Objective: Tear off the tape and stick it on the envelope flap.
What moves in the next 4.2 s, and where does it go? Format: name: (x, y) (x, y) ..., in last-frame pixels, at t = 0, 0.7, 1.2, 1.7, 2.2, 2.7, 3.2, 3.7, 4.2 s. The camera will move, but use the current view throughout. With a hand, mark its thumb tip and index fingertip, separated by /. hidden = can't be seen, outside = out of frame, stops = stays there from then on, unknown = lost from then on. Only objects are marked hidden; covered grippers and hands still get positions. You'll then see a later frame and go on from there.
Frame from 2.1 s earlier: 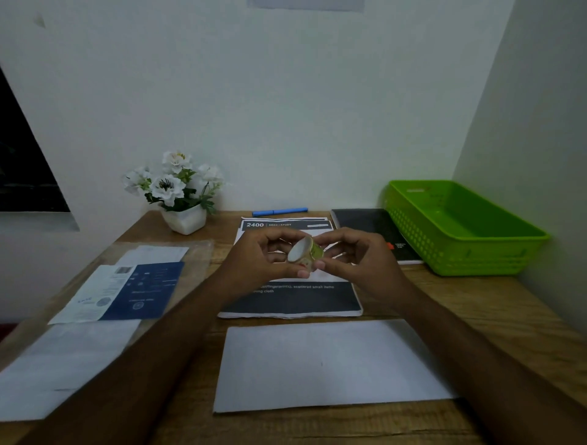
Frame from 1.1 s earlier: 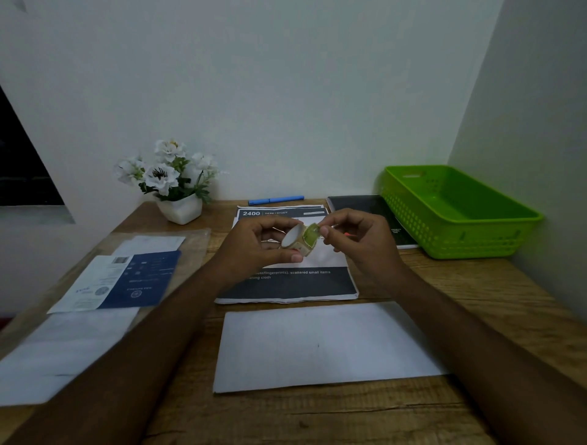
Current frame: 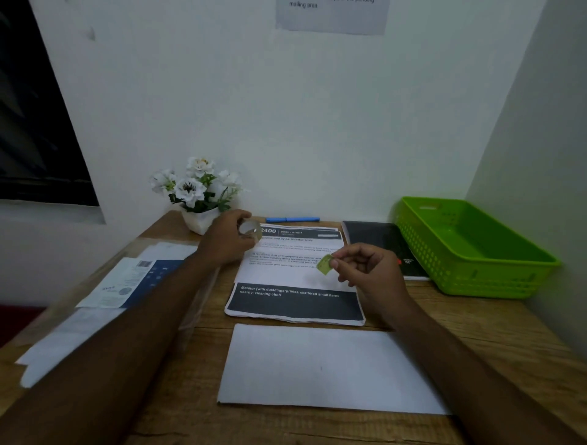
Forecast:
small tape roll: (250, 230) (239, 230) stops
green piece of tape: (325, 264) (324, 265) (332, 257) (332, 258) (339, 264) (406, 308) (432, 346) (429, 341) (429, 341)
white envelope: (328, 369) (328, 369) (328, 369) (328, 369) (328, 369) (328, 369) (340, 362) stops
left hand: (253, 237)/(247, 212) (243, 238)/(236, 217) (328, 254)/(322, 255) (319, 257)/(325, 257) (333, 275)/(338, 276) (361, 331)/(363, 319) (416, 362)/(407, 330) (413, 322)/(415, 323) (415, 323)/(421, 326)
right hand: (330, 262)/(333, 256) (332, 263)/(331, 257) (337, 260)/(339, 250) (343, 256)/(337, 250) (345, 258)/(343, 249) (406, 306)/(406, 297) (433, 337)/(435, 334) (435, 337)/(436, 329) (433, 331)/(434, 329)

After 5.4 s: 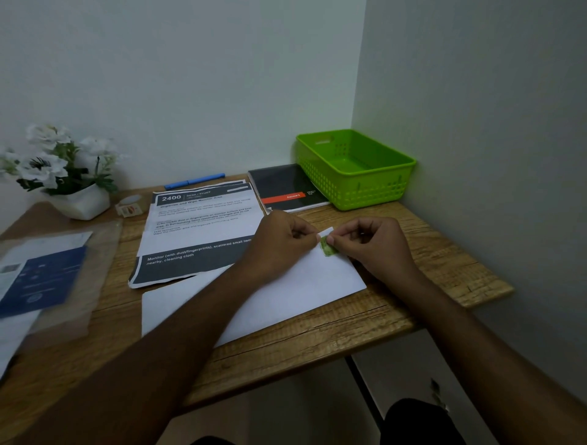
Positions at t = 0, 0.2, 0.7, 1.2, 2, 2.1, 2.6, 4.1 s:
green piece of tape: (328, 246) (328, 244) (326, 243) (325, 243) (322, 244) (324, 245) (321, 243) (425, 163)
white envelope: (259, 287) (259, 287) (258, 286) (257, 289) (249, 290) (250, 292) (254, 290) (391, 163)
left hand: (315, 235)/(321, 237) (314, 234)/(321, 235) (316, 230)/(321, 234) (328, 233)/(323, 241) (320, 231)/(320, 234) (321, 236)/(320, 235) (299, 232)/(318, 219) (389, 184)/(374, 175)
right hand: (327, 240)/(334, 237) (328, 236)/(336, 231) (324, 235)/(326, 246) (319, 250)/(322, 249) (320, 252)/(319, 247) (321, 255)/(320, 246) (324, 244)/(320, 244) (412, 167)/(412, 163)

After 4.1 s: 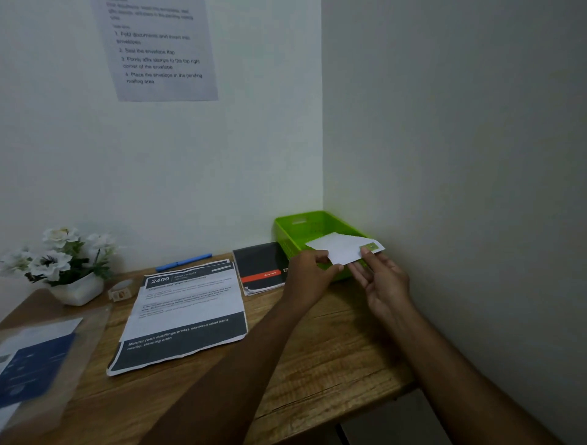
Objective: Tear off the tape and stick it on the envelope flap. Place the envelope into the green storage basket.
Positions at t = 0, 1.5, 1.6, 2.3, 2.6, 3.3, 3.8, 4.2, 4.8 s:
white envelope: (343, 247) (321, 247) stops
printed sheet headed 2400: (185, 310) (185, 310) (185, 310) (176, 303) (177, 306) (185, 361) (188, 367) (215, 355) (214, 356)
left hand: (342, 265)/(330, 257) (229, 294)/(229, 294) (203, 304)/(202, 305) (168, 346)/(168, 333) (157, 344)/(160, 334) outside/(156, 406) (149, 376)/(157, 364) (162, 322)/(142, 306) (157, 337)/(145, 331)
right hand: (359, 250)/(360, 246) (236, 302)/(239, 296) (211, 335)/(215, 316) (217, 330)/(213, 327) (230, 314)/(224, 312) (248, 413)/(238, 405) (237, 346)/(231, 351) (240, 306)/(248, 292) (239, 309)/(245, 285)

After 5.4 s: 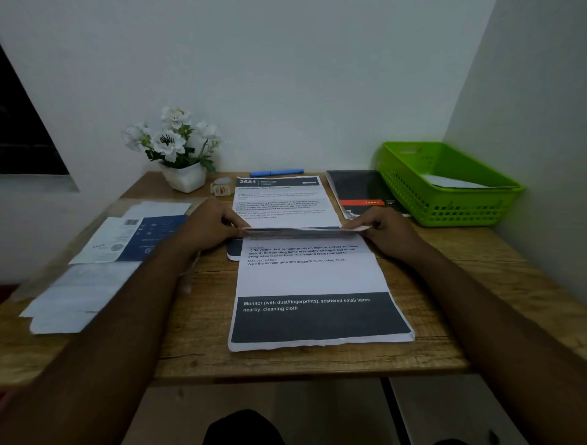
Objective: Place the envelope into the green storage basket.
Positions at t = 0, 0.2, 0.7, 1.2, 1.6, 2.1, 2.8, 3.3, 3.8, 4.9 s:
printed sheet headed 2400: (312, 274) (312, 276) (313, 279) (312, 277) (313, 277) (318, 271) (322, 288) (328, 294) (328, 296) (322, 275)
left hand: (243, 234)/(249, 228) (247, 232)/(254, 228) (263, 252)/(253, 231) (263, 254)/(253, 224) (263, 253)/(267, 212) (258, 246)/(263, 224) (246, 258)/(257, 256) (270, 263)/(269, 256) (273, 282)/(265, 260) (266, 256)/(275, 239)
right hand: (359, 229)/(346, 228) (365, 226)/(342, 228) (343, 252)/(339, 223) (343, 252)/(342, 221) (346, 256)/(357, 193) (351, 249)/(352, 207) (359, 259)/(346, 249) (375, 250)/(349, 259) (373, 285)/(350, 250) (366, 269)/(360, 250)

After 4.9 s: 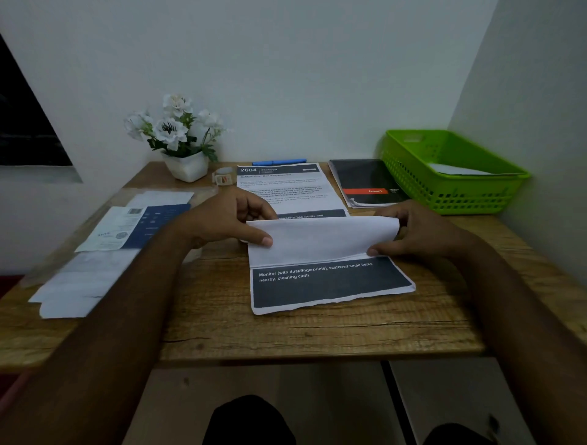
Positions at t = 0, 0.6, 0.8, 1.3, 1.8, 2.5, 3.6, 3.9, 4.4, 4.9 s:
printed sheet headed 2400: (326, 261) (332, 277) (332, 285) (334, 295) (323, 285) (335, 280) (330, 283) stops
white envelope with yellow adhesive strip: (71, 306) (71, 306) (71, 306) (71, 306) (71, 306) (71, 306) (71, 306) (59, 318) (54, 298) (72, 264)
left hand: (269, 243)/(278, 226) (249, 287)/(286, 269) (248, 283)/(285, 273) (306, 283)/(308, 273) (311, 290)/(310, 254) (272, 271)/(281, 243) (118, 287)/(111, 275) (99, 316)/(79, 293) (80, 299)/(80, 297) (83, 264)/(71, 239)
right hand: (369, 256)/(363, 237) (386, 261)/(352, 259) (402, 255)/(360, 258) (379, 248)/(352, 245) (332, 288)/(316, 255) (407, 275)/(386, 249) (191, 287)/(184, 272) (121, 302)/(115, 284) (102, 312)/(100, 276) (173, 229)/(167, 217)

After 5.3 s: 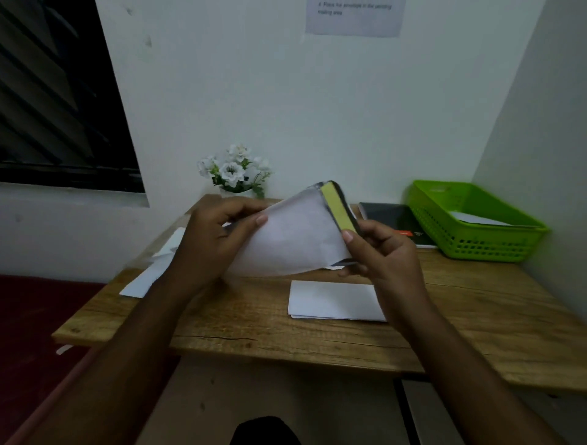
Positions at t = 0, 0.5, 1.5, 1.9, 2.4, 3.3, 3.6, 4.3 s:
printed sheet headed 2400: (341, 301) (341, 301) (341, 301) (363, 296) (402, 215) (399, 243) (397, 249) (383, 229)
white envelope with yellow adhesive strip: (284, 237) (332, 235) (327, 233) (294, 213) (285, 211) (291, 218) (308, 227) (297, 225)
left hand: (262, 215)/(271, 204) (339, 211)/(346, 205) (337, 260)/(345, 208) (300, 240)/(302, 190) (288, 237)/(294, 187) (298, 248)/(311, 198) (316, 259)/(329, 210) (311, 252)/(316, 203)
right hand: (346, 236)/(341, 225) (383, 236)/(376, 229) (379, 243)/(381, 231) (381, 314)/(366, 283) (411, 244)/(421, 231) (411, 252)/(412, 232) (409, 245)/(420, 221) (429, 240)/(429, 237)

